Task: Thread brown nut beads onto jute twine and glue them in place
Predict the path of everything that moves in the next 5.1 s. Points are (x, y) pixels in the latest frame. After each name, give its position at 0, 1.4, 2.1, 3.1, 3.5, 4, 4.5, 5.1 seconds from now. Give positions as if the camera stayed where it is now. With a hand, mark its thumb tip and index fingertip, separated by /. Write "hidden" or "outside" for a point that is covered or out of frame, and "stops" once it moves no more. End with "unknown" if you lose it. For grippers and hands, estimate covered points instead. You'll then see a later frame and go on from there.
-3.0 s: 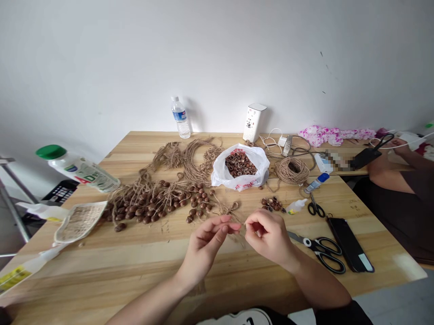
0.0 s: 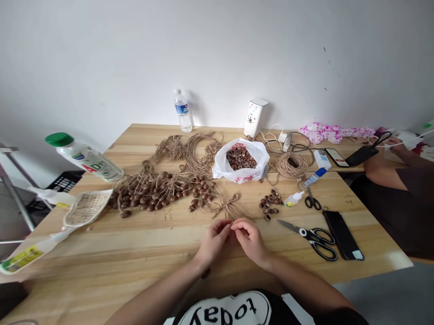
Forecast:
small glue bottle with yellow label: (294, 199) (294, 199) (294, 199) (297, 194) (259, 225) (250, 224) (244, 215) (244, 203)
right hand: (236, 228)/(231, 230) (233, 224)/(225, 221) (259, 201)/(252, 201) (289, 198)/(292, 189) (259, 234)/(253, 221) (249, 233)/(246, 223) (239, 230)/(238, 211) (241, 200)/(238, 202)

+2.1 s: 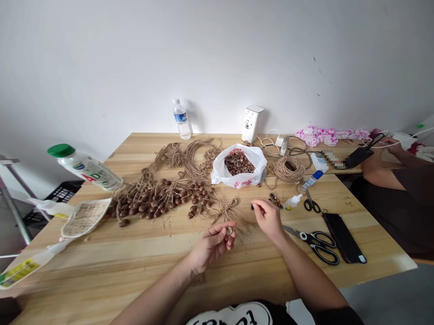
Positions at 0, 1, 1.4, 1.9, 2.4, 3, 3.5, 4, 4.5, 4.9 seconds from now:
small glue bottle with yellow label: (293, 201) (295, 197) (256, 229) (248, 228) (241, 220) (242, 207) (241, 205) (242, 206) (245, 210) (246, 212)
left hand: (228, 230)/(234, 224) (231, 235)/(234, 227) (228, 231)/(232, 224) (226, 227)/(231, 225) (227, 229)/(230, 234) (227, 229)/(230, 233) (226, 228)/(228, 236) (225, 230)/(228, 238) (226, 229)/(229, 235) (226, 229)/(230, 234)
right hand: (257, 205)/(251, 205) (287, 201)/(290, 192) (258, 239)/(251, 225) (248, 238)/(244, 227) (237, 235)/(236, 215) (238, 204)/(236, 206) (240, 198)/(236, 204) (239, 198)/(236, 204) (236, 219)/(236, 209) (238, 220)/(238, 211)

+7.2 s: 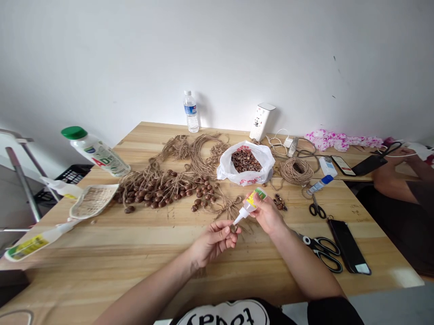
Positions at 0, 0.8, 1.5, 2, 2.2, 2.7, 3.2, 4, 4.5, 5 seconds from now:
small glue bottle with yellow label: (251, 203) (252, 203) (252, 204) (254, 204) (255, 205) (254, 210) stops
right hand: (254, 193)/(249, 198) (254, 197)/(249, 198) (253, 200)/(249, 198) (254, 202)/(251, 198) (254, 204)/(251, 199) (251, 213)/(247, 207) (252, 209)/(249, 204) (250, 218)/(248, 208) stops

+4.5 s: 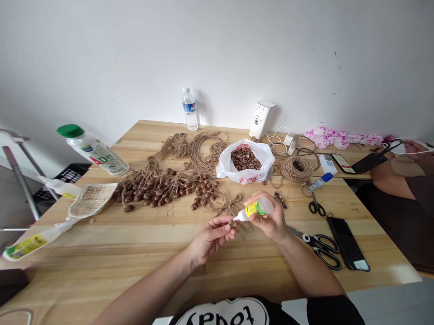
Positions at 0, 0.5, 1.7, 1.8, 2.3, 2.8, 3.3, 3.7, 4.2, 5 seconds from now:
right hand: (249, 216)/(249, 206) (249, 217)/(249, 206) (249, 224)/(249, 209) (249, 227)/(248, 211) (248, 228)/(246, 213) (248, 228)/(245, 213) (248, 230)/(246, 215) (248, 230)/(246, 215) (251, 230)/(249, 213) (257, 217)/(252, 205)

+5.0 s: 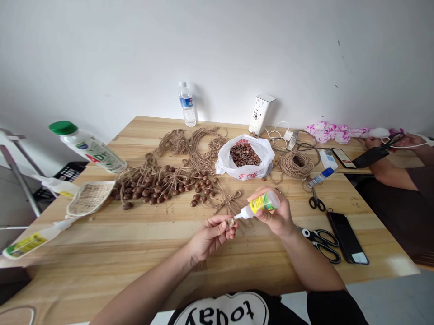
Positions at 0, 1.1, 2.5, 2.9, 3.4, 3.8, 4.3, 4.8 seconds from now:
small glue bottle with yellow label: (258, 205) (310, 188) (298, 199) stops
brown nut shell bead: (230, 222) (198, 190) (212, 222) (212, 217) (211, 216) (210, 214) (211, 216) (212, 218)
left hand: (227, 225)/(231, 219) (198, 193)/(200, 190) (212, 220)/(214, 218) (210, 217)/(212, 215) (210, 215)/(212, 213) (209, 213)/(211, 211) (209, 214)/(212, 211) (212, 216)/(215, 213)
right hand: (257, 213)/(252, 201) (326, 182)/(307, 186) (232, 217)/(227, 222) (223, 224)/(225, 221) (224, 238)/(220, 227) (222, 228)/(219, 226) (222, 217)/(220, 220) (219, 216)/(216, 218)

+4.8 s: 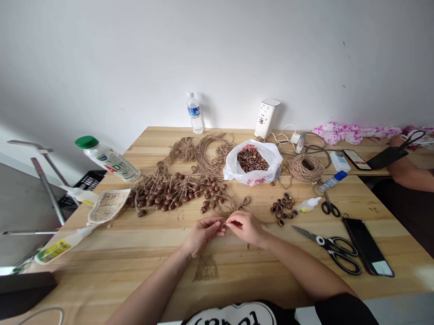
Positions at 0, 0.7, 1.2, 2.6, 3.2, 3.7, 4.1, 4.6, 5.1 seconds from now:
brown nut shell bead: hidden hidden hidden hidden hidden (286, 220) (238, 228) (236, 231) (231, 232)
right hand: (229, 223)/(226, 226) (230, 224)/(230, 222) (231, 225)/(230, 228) (275, 200)/(271, 202) (293, 222)/(287, 220) (286, 224)/(283, 221) (233, 231)/(233, 231) (232, 233)/(230, 231) (232, 235)/(226, 230)

